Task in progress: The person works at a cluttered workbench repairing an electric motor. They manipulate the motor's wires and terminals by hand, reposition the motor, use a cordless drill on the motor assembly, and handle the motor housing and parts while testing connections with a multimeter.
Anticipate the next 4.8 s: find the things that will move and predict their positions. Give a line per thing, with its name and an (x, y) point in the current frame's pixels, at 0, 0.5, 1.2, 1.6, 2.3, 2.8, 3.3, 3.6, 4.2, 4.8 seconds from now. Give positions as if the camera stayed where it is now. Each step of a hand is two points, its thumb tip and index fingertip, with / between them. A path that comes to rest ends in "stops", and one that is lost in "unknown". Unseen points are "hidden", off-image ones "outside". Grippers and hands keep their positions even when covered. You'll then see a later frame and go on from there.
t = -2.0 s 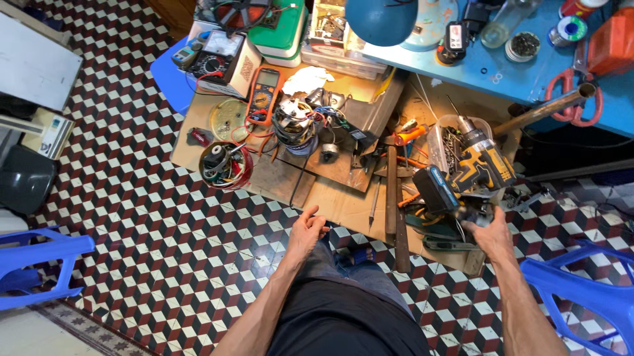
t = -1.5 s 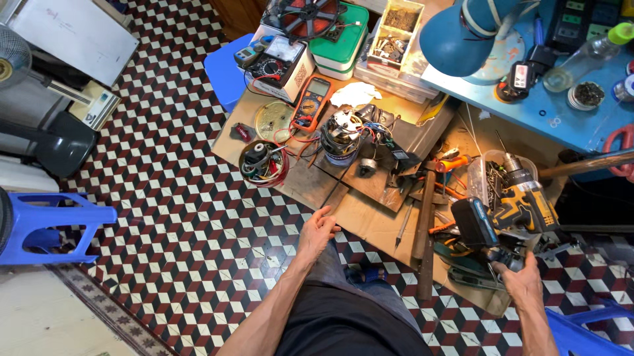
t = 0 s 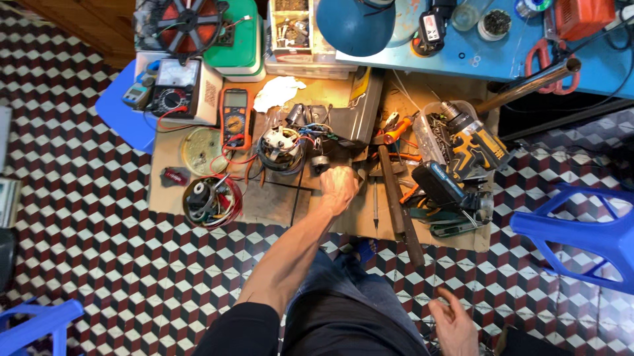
dark bent metal bracket: (357, 175) (351, 194) (345, 181) (378, 179) (409, 161) (393, 164) (383, 161) stops
left hand: (354, 179)/(347, 180) (340, 202)/(332, 208) (326, 187)/(324, 179) (371, 176)/(376, 178) (362, 170)/(369, 157) (380, 173)/(389, 166) (379, 162)/(377, 162) (378, 167)/(382, 160) (384, 167)/(384, 160) (362, 161)/(365, 144)
right hand: (432, 306)/(441, 295) (377, 209)/(381, 190) (355, 194)/(370, 174) (371, 191)/(391, 174) (421, 161)/(425, 154) (399, 164)/(409, 154) (380, 168)/(392, 147) (382, 172)/(398, 148) (383, 172)/(401, 153) (381, 185)/(387, 168)

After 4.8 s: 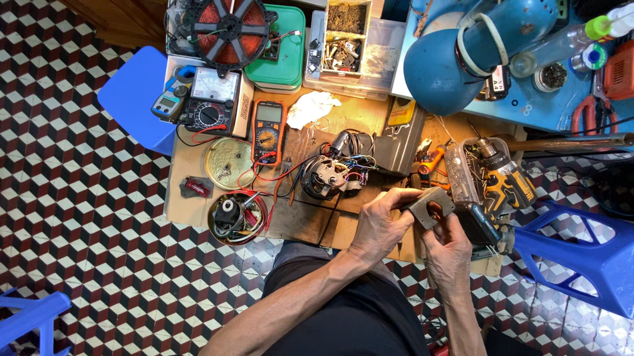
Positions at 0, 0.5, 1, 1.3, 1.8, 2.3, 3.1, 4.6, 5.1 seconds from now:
dark bent metal bracket: (430, 208) (386, 227) (390, 236) (397, 258) (400, 254) (393, 251) (375, 205) (375, 203) (368, 201)
electric motor with wires: (326, 177) (326, 177) (327, 173) (337, 172) (324, 184) (317, 186) (322, 184) (327, 178) (327, 178)
left hand: (414, 208)/(418, 192) (370, 211)/(376, 204) (358, 190)/(350, 167) (357, 177)/(355, 174) (337, 159)/(334, 156) (354, 171)/(350, 165) (268, 140)/(276, 136) (317, 188)/(313, 181) (317, 187)/(313, 183)
right hand: (423, 226)/(428, 208) (400, 257)/(403, 242) (395, 255)/(397, 249) (399, 274)/(400, 269) (402, 271)/(404, 265) (394, 267)/(394, 262) (374, 228)/(376, 223) (377, 224)/(380, 221) (372, 223)/(375, 219)

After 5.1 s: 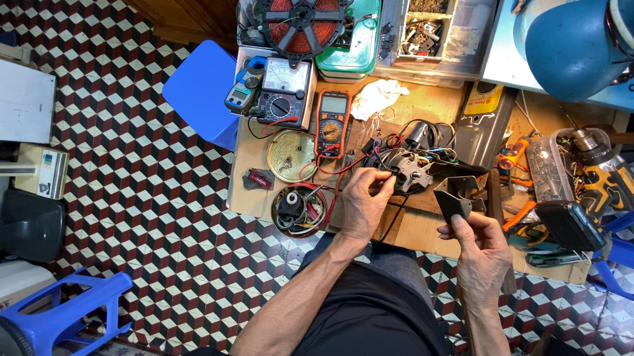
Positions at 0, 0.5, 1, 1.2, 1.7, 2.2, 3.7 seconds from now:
dark bent metal bracket: (457, 197) (462, 199) (408, 179) (414, 180) (414, 177) (407, 177) (411, 174)
left hand: (394, 180)/(389, 176) (394, 180)/(387, 174) (385, 183)/(386, 163) (389, 193)/(393, 169) (394, 195)/(395, 172) (390, 194)/(412, 149) (356, 190)/(356, 176)
right hand: (459, 221)/(460, 216) (462, 222)/(463, 218) (420, 201)/(422, 193) (415, 205)/(417, 196) (416, 200)/(416, 191) (411, 203)/(413, 192) (434, 210)/(476, 171)

